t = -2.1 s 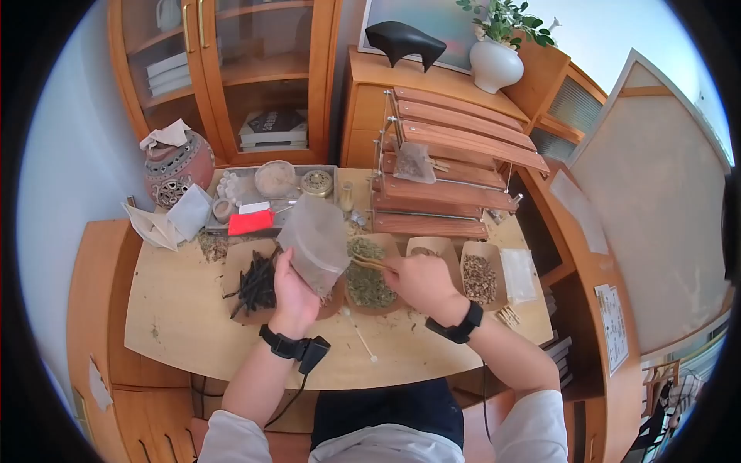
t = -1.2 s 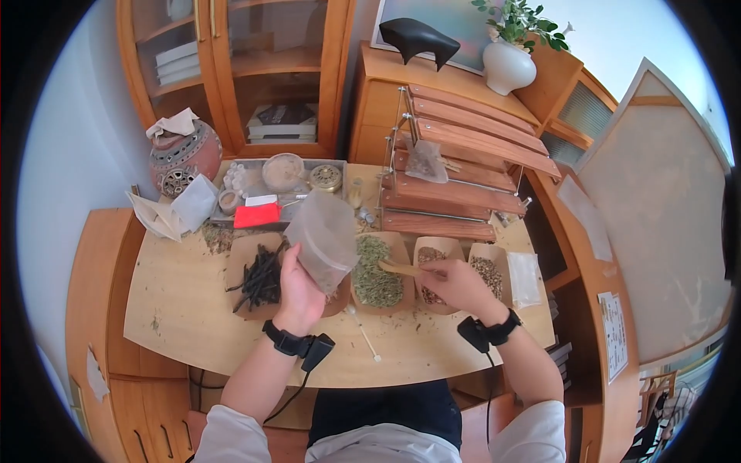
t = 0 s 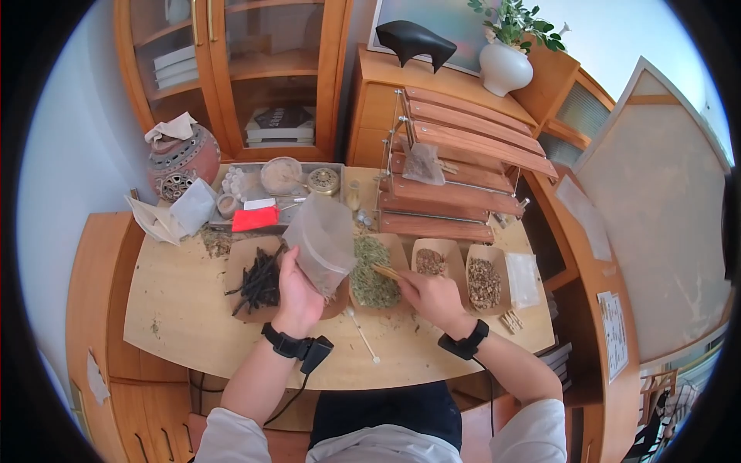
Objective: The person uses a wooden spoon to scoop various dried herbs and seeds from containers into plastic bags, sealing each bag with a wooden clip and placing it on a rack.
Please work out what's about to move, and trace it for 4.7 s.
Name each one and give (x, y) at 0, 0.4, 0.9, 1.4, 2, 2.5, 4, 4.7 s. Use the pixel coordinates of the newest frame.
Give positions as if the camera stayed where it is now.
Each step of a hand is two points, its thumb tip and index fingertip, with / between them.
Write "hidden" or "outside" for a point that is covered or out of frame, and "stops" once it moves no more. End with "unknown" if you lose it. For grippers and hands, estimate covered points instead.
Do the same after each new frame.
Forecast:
translucent plastic zip bag: (322, 244) (327, 245) (345, 249) (320, 241) stops
wooden tong-like spoon: (391, 274) (398, 262) (385, 251) (399, 274) (391, 245) (411, 264) (400, 285) (397, 270)
left hand: (295, 246)/(315, 233) (300, 247)/(318, 234) (316, 248)/(334, 237) (292, 245)/(313, 232) stops
right hand: (405, 284)/(403, 277) (417, 276)/(415, 266) (409, 266)/(411, 252) (423, 281)/(421, 275) (413, 259)/(412, 251) (432, 266)/(435, 269) (419, 295)/(425, 296) (416, 277)/(417, 277)

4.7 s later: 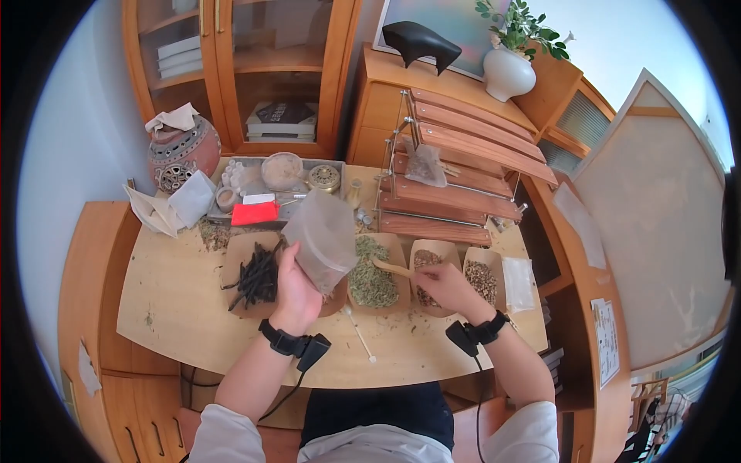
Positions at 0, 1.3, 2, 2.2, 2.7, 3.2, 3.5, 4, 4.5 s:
translucent plastic zip bag: (322, 240) (340, 244) (308, 260) (324, 286) (367, 343) (335, 323) (319, 280) (315, 218) (324, 228)
wooden tong-like spoon: (396, 270) (403, 235) (423, 267) (416, 295) (439, 324) (444, 318) (442, 318) (415, 293) (411, 268)
left hand: (295, 242)/(315, 230) (313, 243)/(331, 232) (283, 263)/(309, 252) (291, 293)/(317, 269) (333, 354)/(363, 331) (320, 333)/(343, 327) (295, 286)/(319, 277) (293, 228)/(313, 218) (298, 236)/(316, 225)
right hand: (415, 278)/(415, 277) (432, 249)/(419, 251) (446, 286)/(438, 281) (438, 313)/(428, 309) (453, 344)/(446, 347) (459, 341)/(449, 338) (457, 340)/(448, 339) (440, 307)/(441, 296) (431, 278)/(429, 269)

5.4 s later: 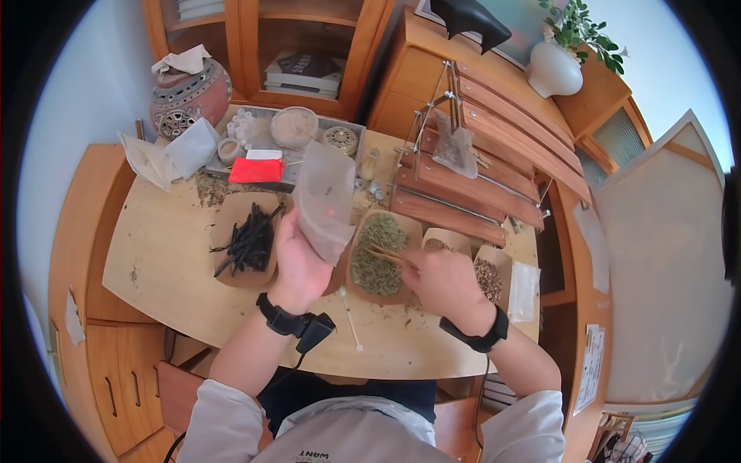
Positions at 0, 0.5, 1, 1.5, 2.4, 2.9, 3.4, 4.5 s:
translucent plastic zip bag: (325, 203) (330, 203) (332, 205) (333, 208) (337, 210) (342, 210) (356, 217) (337, 209)
wooden tong-like spoon: (390, 256) (405, 251) (409, 262) (414, 292) (398, 260) (405, 248) (418, 223) (401, 254)
left hand: (296, 205)/(317, 197) (300, 207)/(321, 199) (303, 207)/(325, 198) (303, 207)/(327, 200) (308, 207)/(331, 202) (308, 210)/(333, 197) (324, 215)/(344, 204) (307, 210)/(330, 196)
right hand: (411, 268)/(410, 262) (432, 258)/(429, 252) (431, 270)/(428, 271) (440, 308)/(442, 300) (412, 274)/(412, 267) (424, 271)/(426, 261) (446, 257)/(446, 242) (423, 264)/(423, 259)

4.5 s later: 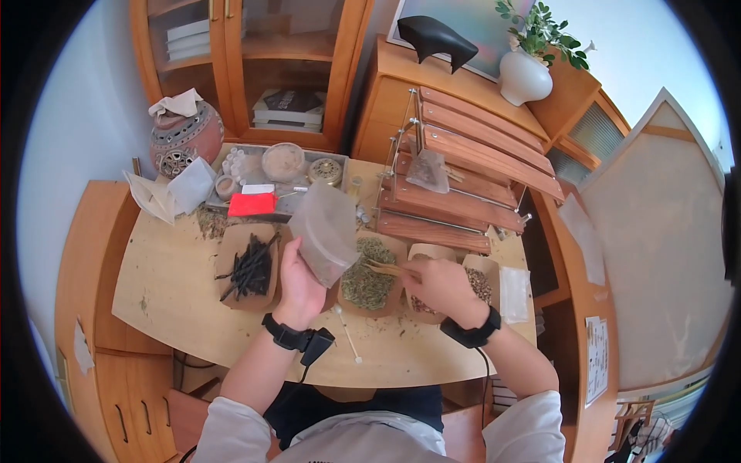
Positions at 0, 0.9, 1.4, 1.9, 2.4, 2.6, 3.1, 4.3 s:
wooden tong-like spoon: (387, 269) (398, 279) (398, 277) (396, 271) (390, 271) (388, 267) (400, 238) (386, 270)
right hand: (408, 276)/(408, 272) (422, 291)/(422, 281) (420, 292)/(421, 286) (416, 278)/(415, 279) (405, 283)/(404, 275) (408, 282)/(407, 273) (427, 261)/(422, 253) (408, 282)/(414, 285)

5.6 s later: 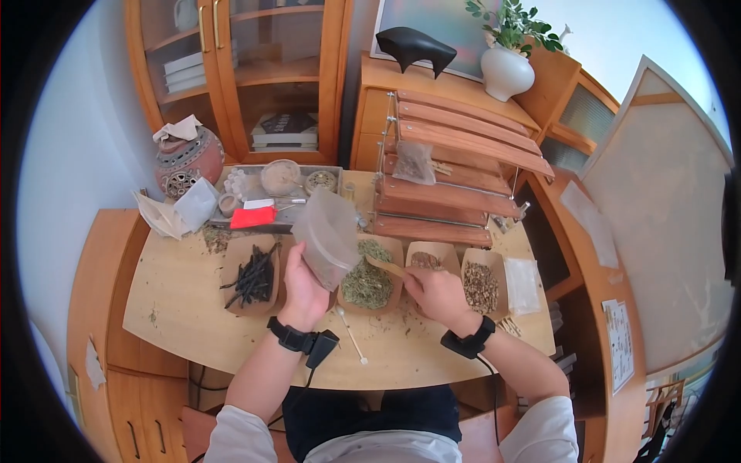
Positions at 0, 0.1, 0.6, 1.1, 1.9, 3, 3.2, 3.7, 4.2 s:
translucent plastic zip bag: (326, 237) (327, 238) (340, 243) (325, 237) stops
wooden tong-like spoon: (389, 267) (390, 262) (376, 233) (391, 272) (399, 263) (390, 281) (388, 271) (385, 269) (399, 249)
left hand: (302, 242)/(322, 229) (303, 241)/(322, 230) (315, 243)/(336, 235) (299, 242)/(318, 230) (300, 242)/(320, 229) unknown
right hand: (409, 279)/(408, 277) (414, 274)/(412, 270) (404, 247)/(404, 241) (415, 279)/(415, 271) (421, 266)/(421, 267) (410, 296)/(412, 291) (403, 285)/(409, 282) (402, 279)/(403, 274) (425, 261)/(423, 258)

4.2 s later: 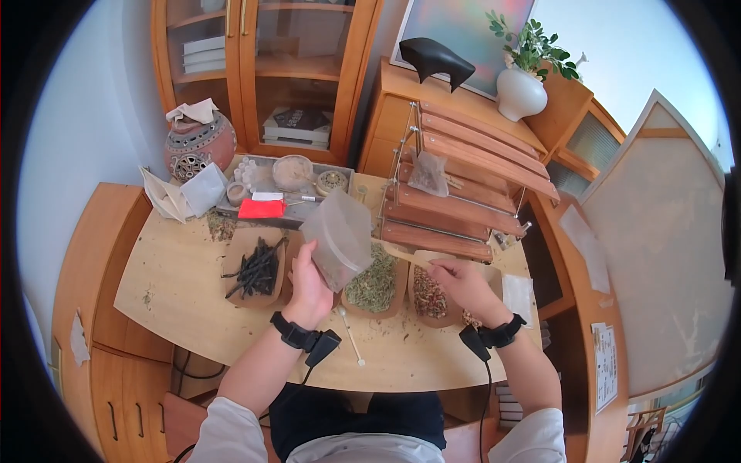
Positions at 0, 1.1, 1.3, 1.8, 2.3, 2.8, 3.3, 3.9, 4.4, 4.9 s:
wooden tong-like spoon: (408, 256) (401, 277) (388, 281) (395, 276) (387, 243) (401, 246) (391, 271) stops
right hand: (432, 270)/(430, 267) (419, 283)/(419, 286) (407, 286)/(406, 287) (414, 289)/(412, 285) (415, 260)/(412, 257) (427, 259)/(425, 259) (411, 276)/(404, 270) stops

